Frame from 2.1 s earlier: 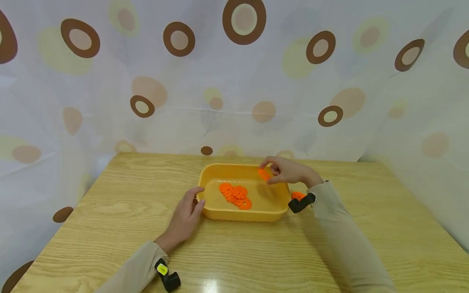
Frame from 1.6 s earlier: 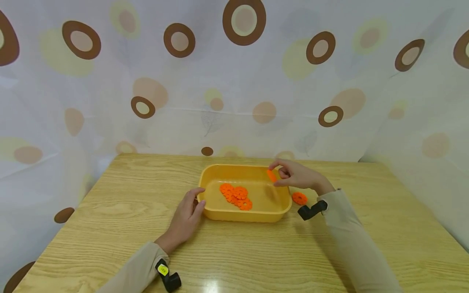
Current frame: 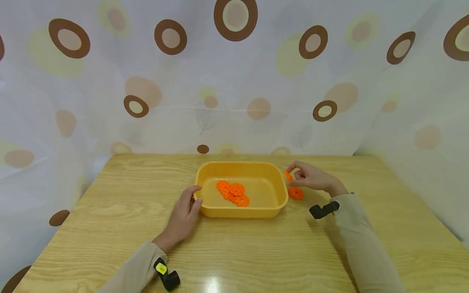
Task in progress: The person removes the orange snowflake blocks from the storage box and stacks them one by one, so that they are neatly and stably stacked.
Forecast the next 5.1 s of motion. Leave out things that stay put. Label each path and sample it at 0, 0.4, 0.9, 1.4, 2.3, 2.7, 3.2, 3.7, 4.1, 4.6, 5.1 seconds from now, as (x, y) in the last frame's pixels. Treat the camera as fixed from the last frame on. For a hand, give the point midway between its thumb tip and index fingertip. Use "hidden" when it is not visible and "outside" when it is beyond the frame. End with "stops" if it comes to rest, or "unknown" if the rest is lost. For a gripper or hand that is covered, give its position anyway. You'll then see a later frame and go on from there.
orange snowflake block: (288, 177) (292, 187) (294, 191) (295, 192) (295, 192) (295, 192) (295, 192) (295, 192) hidden hidden hidden
right hand: (291, 178) (296, 187) (298, 191) (299, 192) (297, 185) (286, 169) (274, 165) (259, 166) (247, 169) (244, 174) (243, 179)

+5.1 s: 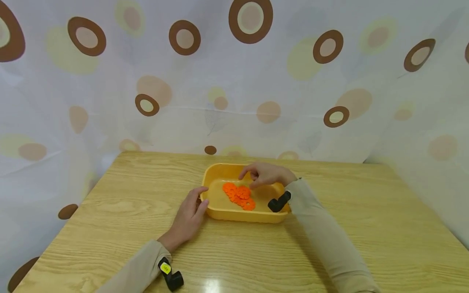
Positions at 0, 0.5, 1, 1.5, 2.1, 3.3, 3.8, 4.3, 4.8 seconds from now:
orange snowflake block: (243, 192) (243, 192) (243, 192) (244, 193) (244, 190) (242, 178) (246, 170) (256, 166) (268, 164)
right hand: (250, 182) (251, 187) (250, 190) (251, 190) (250, 189) (245, 178) (249, 171) (260, 167) (271, 165)

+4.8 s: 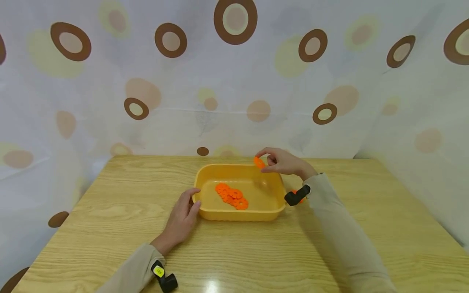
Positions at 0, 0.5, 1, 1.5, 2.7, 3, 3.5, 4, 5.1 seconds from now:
orange snowflake block: (259, 163) (272, 167) (281, 170) (285, 172) (295, 193) (295, 194) (295, 195) (295, 195) hidden
right hand: (262, 164) (274, 168) (284, 172) (287, 174) (299, 194) (299, 195) (294, 182) (273, 167) (249, 173)

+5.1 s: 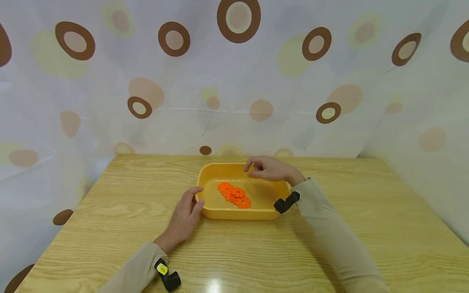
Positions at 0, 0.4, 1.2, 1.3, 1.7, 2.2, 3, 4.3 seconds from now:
right hand: (251, 172) (247, 171) (243, 178) (243, 179) (243, 185) (243, 189) stops

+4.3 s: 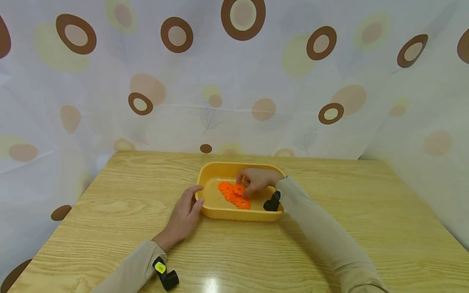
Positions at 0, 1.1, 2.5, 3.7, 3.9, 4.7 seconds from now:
orange snowflake block: (239, 190) (239, 179) (263, 177) (278, 179) (282, 177) (299, 182)
right hand: (246, 189) (243, 180) (268, 178) (283, 180) (287, 179) (304, 184)

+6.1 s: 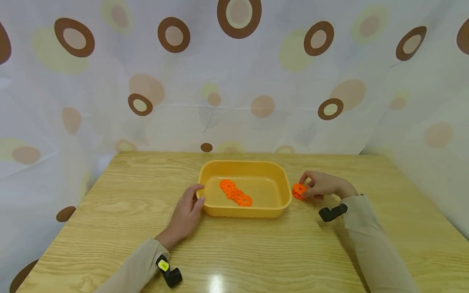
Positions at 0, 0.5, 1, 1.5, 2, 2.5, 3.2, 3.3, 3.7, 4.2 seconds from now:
right hand: (304, 189) (303, 188) (295, 175) (281, 168) (268, 167) (257, 166) (246, 165) (246, 166) (247, 169) (247, 180)

